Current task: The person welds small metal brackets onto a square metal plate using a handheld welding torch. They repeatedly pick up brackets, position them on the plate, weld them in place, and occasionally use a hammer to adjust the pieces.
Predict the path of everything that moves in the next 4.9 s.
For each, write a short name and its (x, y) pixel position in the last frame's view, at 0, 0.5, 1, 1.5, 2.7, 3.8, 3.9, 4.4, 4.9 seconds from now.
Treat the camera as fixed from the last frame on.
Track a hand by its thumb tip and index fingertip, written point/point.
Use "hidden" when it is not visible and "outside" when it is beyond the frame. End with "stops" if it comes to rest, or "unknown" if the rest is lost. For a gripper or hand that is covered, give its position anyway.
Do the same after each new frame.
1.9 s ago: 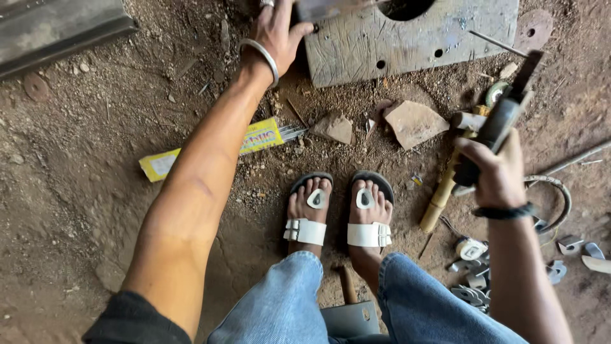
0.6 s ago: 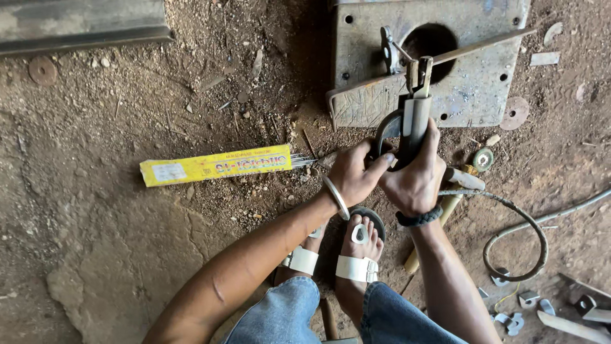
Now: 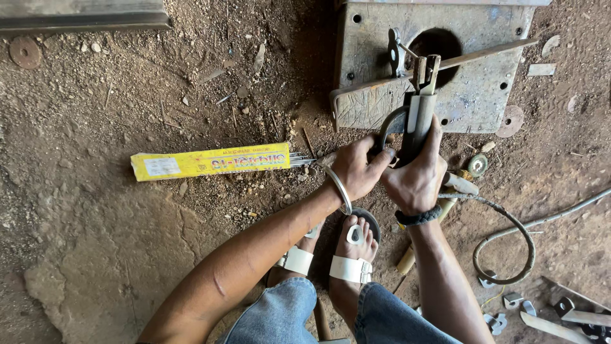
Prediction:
right hand: (389, 140)/(436, 108) (390, 141)/(438, 108) (390, 142)/(432, 108) (384, 143)/(431, 113) (382, 148)/(435, 116) (382, 150)/(433, 117) (383, 148)/(432, 117) (385, 150)/(433, 118) (381, 155)/(427, 123)

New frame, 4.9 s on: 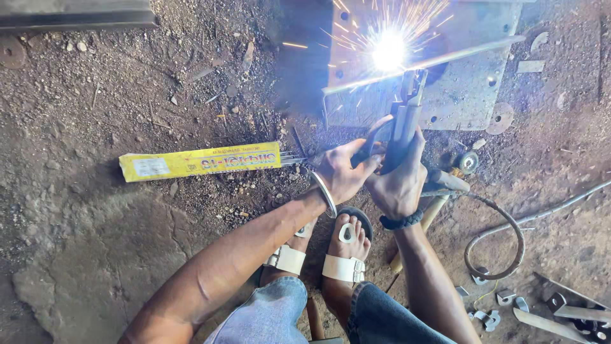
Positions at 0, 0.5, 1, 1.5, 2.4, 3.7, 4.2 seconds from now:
welding electrode holder with cable: (404, 124) (403, 126) (403, 129) (399, 131) (401, 132) (396, 133) (397, 141)
left hand: (379, 158)/(375, 145) (375, 159)/(376, 148) (378, 159)/(374, 151) (375, 162)/(371, 149) (374, 163)/(371, 151) (371, 164)/(368, 154) (372, 168)/(373, 162)
right hand: (370, 155)/(415, 123) (365, 155)/(413, 124) (364, 155)/(410, 124) (365, 157)/(411, 126) (364, 156)/(410, 127) (361, 159)/(404, 132) (374, 161)/(401, 141)

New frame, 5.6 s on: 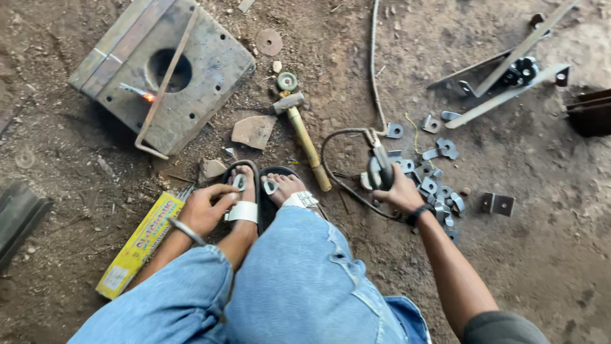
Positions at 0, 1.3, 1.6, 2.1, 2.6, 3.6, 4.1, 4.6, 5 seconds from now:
welding electrode holder with cable: (380, 162) (364, 121) (365, 120) (265, 117) (241, 133) (211, 147) (214, 147) (224, 139) (220, 146)
bent flat metal bar with bracket: (166, 81) (168, 94) (185, 91) (183, 106) (161, 111) stops
left hand: (235, 200)/(234, 193) (154, 154)/(147, 149) (167, 145)/(161, 139) (200, 163)/(186, 163) (227, 159)/(226, 158) (221, 153)/(221, 155) (226, 154)/(226, 158) (197, 156)/(208, 153) (204, 157)/(208, 154)
right hand: (374, 196)/(390, 170) (351, 153)/(377, 135) (354, 148)/(379, 132) (260, 154)/(271, 129) (241, 182)/(250, 136) (229, 179)/(219, 142) (228, 179)/(220, 144) (234, 179)/(231, 152) (242, 177)/(231, 142)

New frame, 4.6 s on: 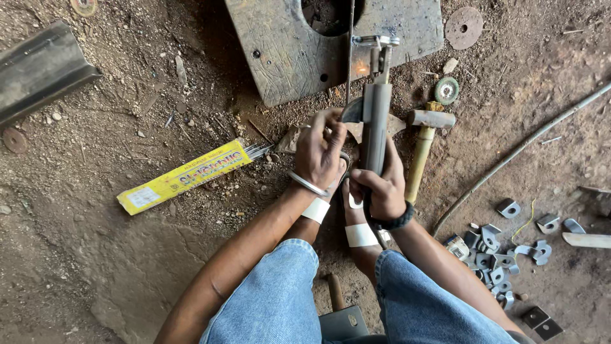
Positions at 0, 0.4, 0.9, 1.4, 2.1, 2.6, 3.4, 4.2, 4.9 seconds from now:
welding electrode holder with cable: (376, 117) (363, 119) (353, 115) (354, 115) (356, 112) (355, 115) (355, 114) (355, 111) (354, 109)
left hand: (344, 126)/(339, 114) (345, 127)/(336, 113) (371, 153)/(339, 119) (371, 151)/(339, 118) (371, 150)/(343, 114) stops
right hand: (358, 174)/(367, 133) (361, 172)/(379, 125) (344, 164)/(367, 119) (346, 164)/(367, 120) (346, 164)/(364, 125) (345, 163)/(367, 120) (348, 161)/(368, 118) (350, 161)/(368, 119) (346, 157)/(354, 125)

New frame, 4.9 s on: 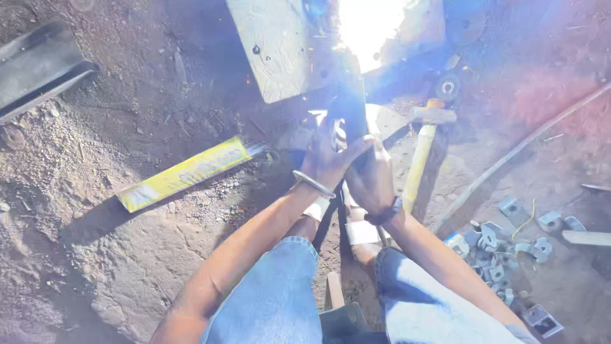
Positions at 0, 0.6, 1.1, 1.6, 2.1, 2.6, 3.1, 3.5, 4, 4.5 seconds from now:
welding electrode holder with cable: (353, 107) (350, 108) (348, 106) (346, 109) (397, 105) (393, 108) (392, 109) (394, 110) stops
left hand: (371, 144)/(350, 111) (368, 142)/(347, 119) (366, 141)/(334, 119) (368, 140)/(337, 109) (374, 144)/(372, 146) (378, 148)/(372, 149) (376, 147)/(371, 150) (373, 150)/(368, 147) (377, 147)/(372, 144) (379, 146)/(373, 143)
right hand: (346, 156)/(354, 124) (346, 158)/(362, 113) (347, 156)/(365, 111) (342, 159)/(350, 125) (372, 158)/(413, 112) (368, 150)/(405, 110) stops

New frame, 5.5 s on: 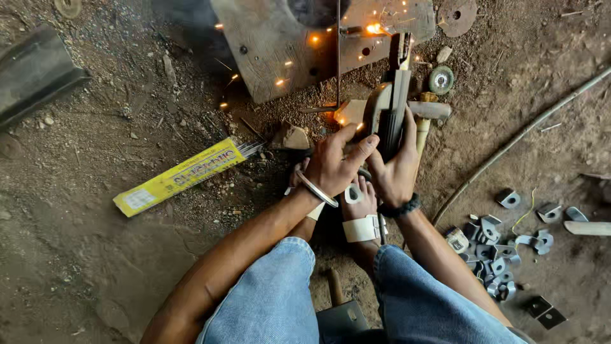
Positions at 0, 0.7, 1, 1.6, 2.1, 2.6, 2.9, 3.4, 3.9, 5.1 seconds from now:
welding electrode holder with cable: (394, 102) (394, 103) (393, 104) (393, 104) (484, 109) (499, 147) stops
bent flat metal bar with bracket: (338, 36) (338, 36) (338, 36) (338, 36) (351, 35) (395, 37) (521, 75) outside outside hidden
left hand: (376, 139)/(366, 134) (375, 139)/(368, 139) (373, 139)/(366, 140) (373, 137)/(368, 133) (355, 123)/(332, 103) (402, 112)/(381, 111) (555, 205)/(507, 176) outside/(339, 312) outside/(360, 343) (393, 184)/(397, 167)
right hand: (366, 142)/(406, 106) (365, 142)/(405, 106) (364, 143)/(404, 109) (364, 142)/(405, 109) (462, 138)/(469, 122) (474, 164)/(510, 155) (430, 172)/(468, 150) (444, 180)/(482, 160) (437, 176)/(474, 156) (439, 296)/(441, 289)

